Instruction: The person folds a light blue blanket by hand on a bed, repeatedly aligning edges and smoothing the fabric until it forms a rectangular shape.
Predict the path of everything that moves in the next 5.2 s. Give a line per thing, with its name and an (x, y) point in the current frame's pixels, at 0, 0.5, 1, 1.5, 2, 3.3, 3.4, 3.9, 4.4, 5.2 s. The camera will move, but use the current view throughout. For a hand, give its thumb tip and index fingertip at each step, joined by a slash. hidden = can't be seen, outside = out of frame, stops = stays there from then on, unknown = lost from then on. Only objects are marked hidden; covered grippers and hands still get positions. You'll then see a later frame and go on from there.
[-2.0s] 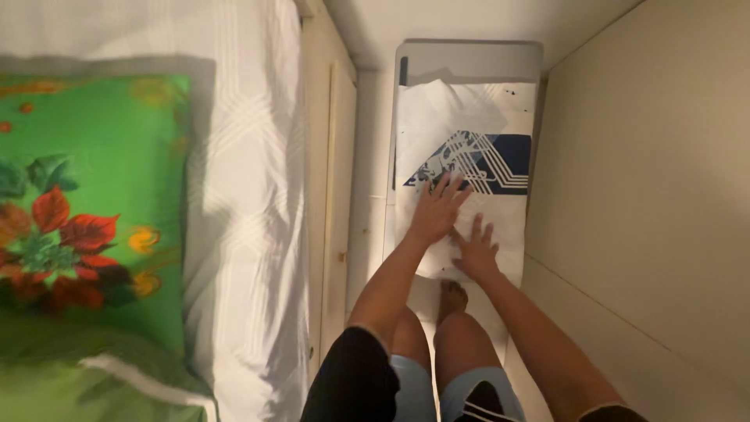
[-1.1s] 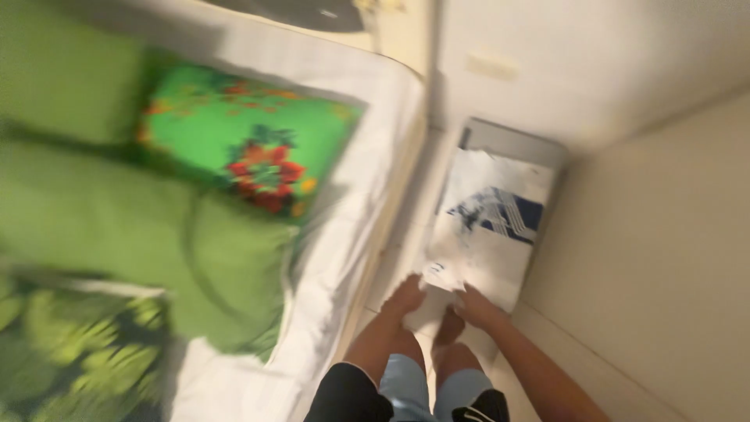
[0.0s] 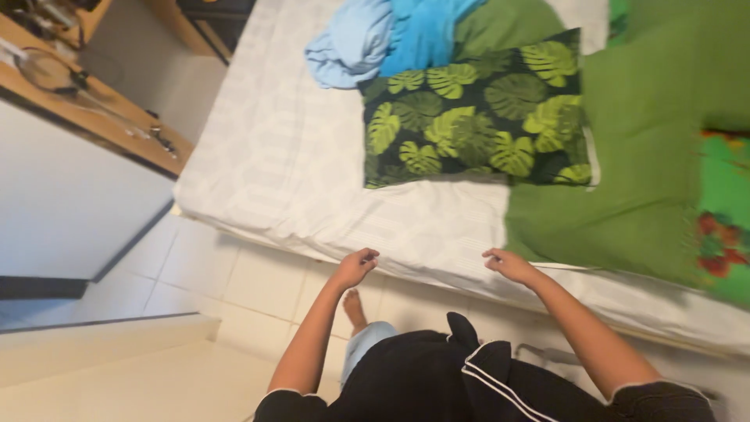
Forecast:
light blue blanket: (349, 42) (349, 42) (349, 42) (349, 42) (368, 40) (314, 64) (301, 70) (276, 102) (292, 145) (259, 164)
turquoise blanket: (424, 33) (424, 33) (424, 33) (424, 33) (433, 36) (359, 11) (347, 20) (304, 39) (246, 51) (246, 51)
left hand: (376, 262)/(377, 254) (355, 189)/(355, 185) (381, 128)/(380, 114) (410, 88)/(407, 81) (407, 95)/(403, 94) (358, 165)/(365, 169) (353, 173)/(354, 176) (334, 198)/(339, 180) (334, 158)/(316, 149) (199, 163)/(216, 156)
right hand: (483, 263)/(480, 254) (391, 207)/(391, 195) (388, 142)/(392, 122) (392, 137)/(397, 115) (397, 137)/(398, 116) (386, 135)/(388, 141) (400, 127)/(400, 128) (395, 123)/(383, 114) (319, 235)/(314, 237) (347, 104)/(338, 95)

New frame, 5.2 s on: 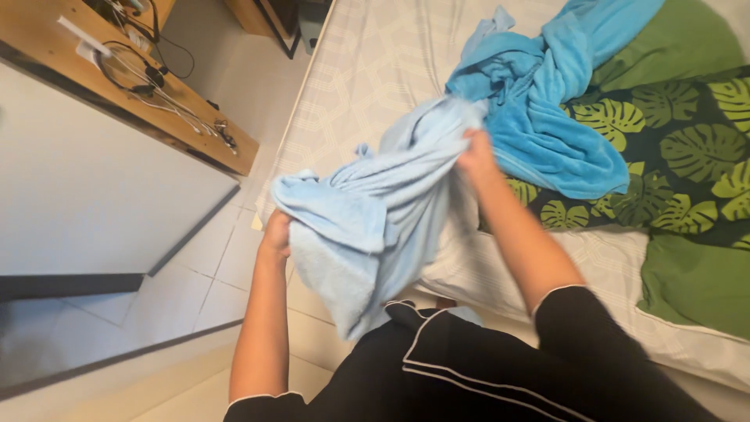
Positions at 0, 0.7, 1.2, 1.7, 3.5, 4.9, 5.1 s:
light blue blanket: (375, 211) (499, 164) (489, 187) (498, 177) (493, 176) (474, 180) (480, 179)
left hand: (296, 197)/(312, 186) (346, 187)/(355, 178) (345, 193)/(361, 184) (438, 169)/(451, 145) (345, 164)/(347, 162) (388, 212)/(390, 201) (366, 188)/(366, 181)
right hand: (460, 133)/(445, 118) (507, 266)/(513, 261) (386, 246)/(406, 214) (411, 243)/(402, 230) outside (668, 215)/(660, 209) outside

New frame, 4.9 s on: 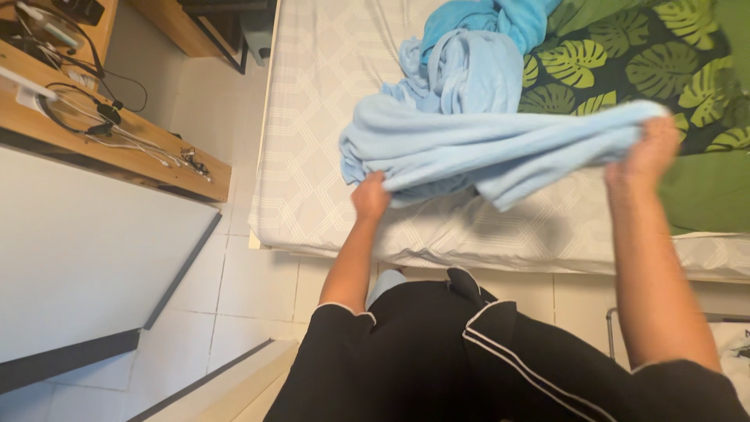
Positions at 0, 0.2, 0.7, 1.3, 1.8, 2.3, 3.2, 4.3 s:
light blue blanket: (463, 131) (470, 127) (458, 137) (432, 140) (445, 154) (488, 84) (454, 135) (454, 156)
left hand: (383, 188)/(382, 176) (357, 167)/(356, 160) (373, 146)/(367, 134) (400, 187)/(403, 174) (407, 220)/(407, 196) (375, 159)/(377, 154) (457, 194)/(446, 182) (378, 99)/(377, 103)
right hand: (651, 117)/(643, 115) outside/(736, 111) (615, 148)/(615, 139) (496, 168)/(493, 163) (616, 136)/(616, 127) outside/(736, 89) (479, 185)/(477, 166) (592, 149)/(566, 124)

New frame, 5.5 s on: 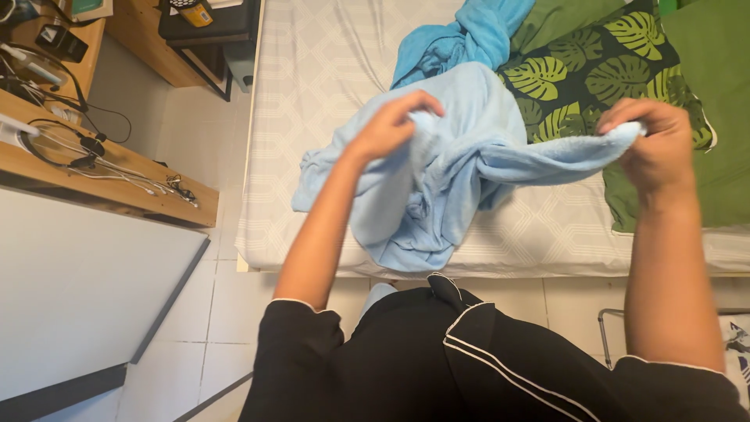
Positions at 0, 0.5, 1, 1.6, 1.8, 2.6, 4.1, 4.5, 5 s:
light blue blanket: (431, 164) (416, 159) (412, 156) (406, 159) (410, 156) (421, 165) (389, 171) stops
left hand: (405, 130)/(434, 115) (489, 142)/(509, 121) (476, 160)/(493, 144) (457, 171)/(441, 166) (464, 186)/(435, 152) (401, 219)/(411, 203) (484, 141)/(484, 137) (468, 163)/(461, 156) (483, 174)/(472, 165)
right hand: (609, 137)/(608, 135) (522, 159)/(539, 118) (478, 178)/(474, 114) (459, 134)/(471, 119) (481, 117)/(501, 105) (610, 98)/(629, 95) (503, 142)/(528, 108) (484, 148)/(491, 136) (512, 140)/(518, 132)

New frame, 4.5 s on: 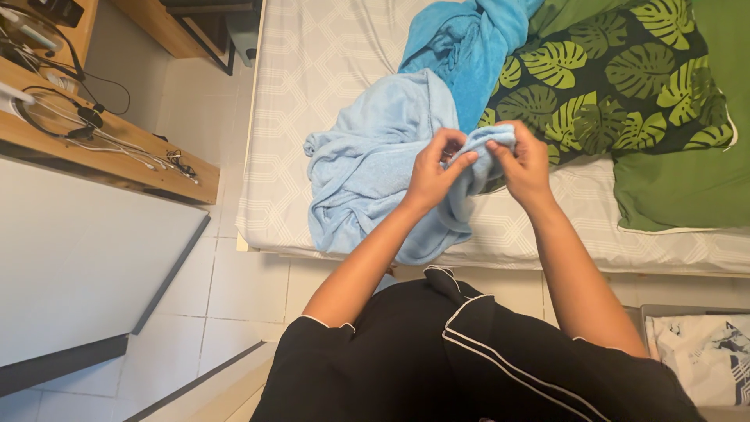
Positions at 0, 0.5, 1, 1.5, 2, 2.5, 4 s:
light blue blanket: (389, 162) (391, 166) (393, 164) (395, 152) (410, 158) (412, 129) (418, 157)
left hand: (474, 157)/(468, 149) (489, 170)/(478, 159) (502, 178)/(492, 166) (449, 155)/(450, 142) (365, 198)/(357, 193) (372, 136)/(371, 134) (327, 202)/(315, 195)
right hand: (491, 142)/(500, 129) (522, 134)/(528, 127) (518, 128)/(526, 122) (618, 61)/(625, 61) (714, 67)/(721, 54) (684, 94)/(674, 88) (656, 78)/(642, 73)

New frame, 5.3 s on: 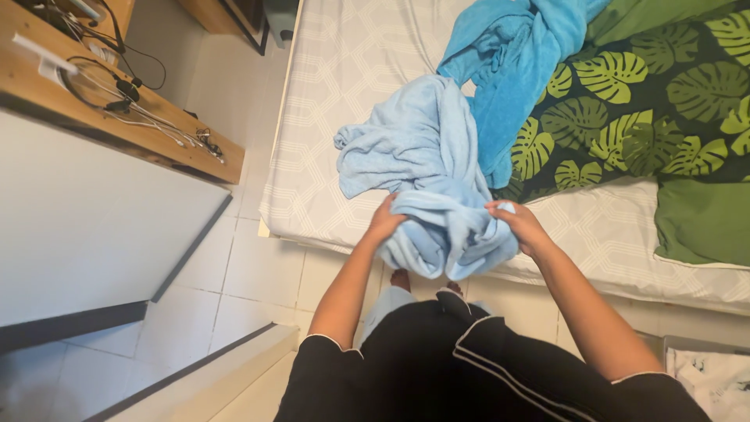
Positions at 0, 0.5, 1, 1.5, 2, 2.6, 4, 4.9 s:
light blue blanket: (428, 176) (425, 182) (397, 26) (425, 115) (426, 82) (400, 142) (389, 162) (378, 166)
left hand: (408, 218)/(398, 196) (392, 204)/(385, 209) (394, 56)/(388, 45) (319, 170)/(308, 158) (324, 173)/(321, 162) (473, 249)/(470, 207) (460, 295)/(451, 280) (397, 321)/(389, 315)
right hand: (491, 211)/(486, 207) (449, 219)/(477, 201) (463, 43)/(468, 14) (574, 168)/(573, 169) (579, 163)/(576, 170) (488, 214)/(495, 201) (467, 230)/(448, 224) (447, 171)/(437, 166)

